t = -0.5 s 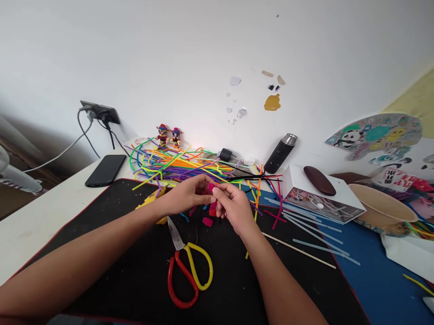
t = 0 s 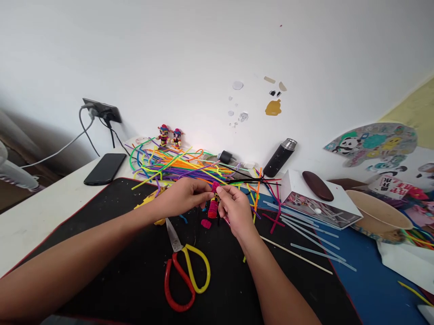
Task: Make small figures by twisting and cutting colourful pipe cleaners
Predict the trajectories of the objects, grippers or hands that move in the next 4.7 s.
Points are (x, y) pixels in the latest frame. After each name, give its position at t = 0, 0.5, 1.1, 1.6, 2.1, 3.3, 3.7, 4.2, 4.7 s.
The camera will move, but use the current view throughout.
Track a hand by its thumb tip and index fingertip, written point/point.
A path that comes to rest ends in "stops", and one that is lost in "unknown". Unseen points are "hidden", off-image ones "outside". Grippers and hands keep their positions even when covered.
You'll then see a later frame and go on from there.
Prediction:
left hand: (216, 194)/(205, 204) (217, 193)/(216, 190) (215, 189)/(217, 187) (211, 186)/(204, 193) (220, 196)/(214, 193) (214, 207)/(209, 209) (214, 193)/(205, 197) (210, 189)/(207, 192) (210, 187)/(204, 189)
right hand: (217, 186)/(217, 193) (224, 183)/(224, 192) (217, 185)/(215, 193) (222, 183)/(217, 191) (221, 184)/(221, 190) (215, 187)/(212, 194) (219, 186)/(206, 193) (239, 179)/(207, 196) (210, 190)/(206, 187)

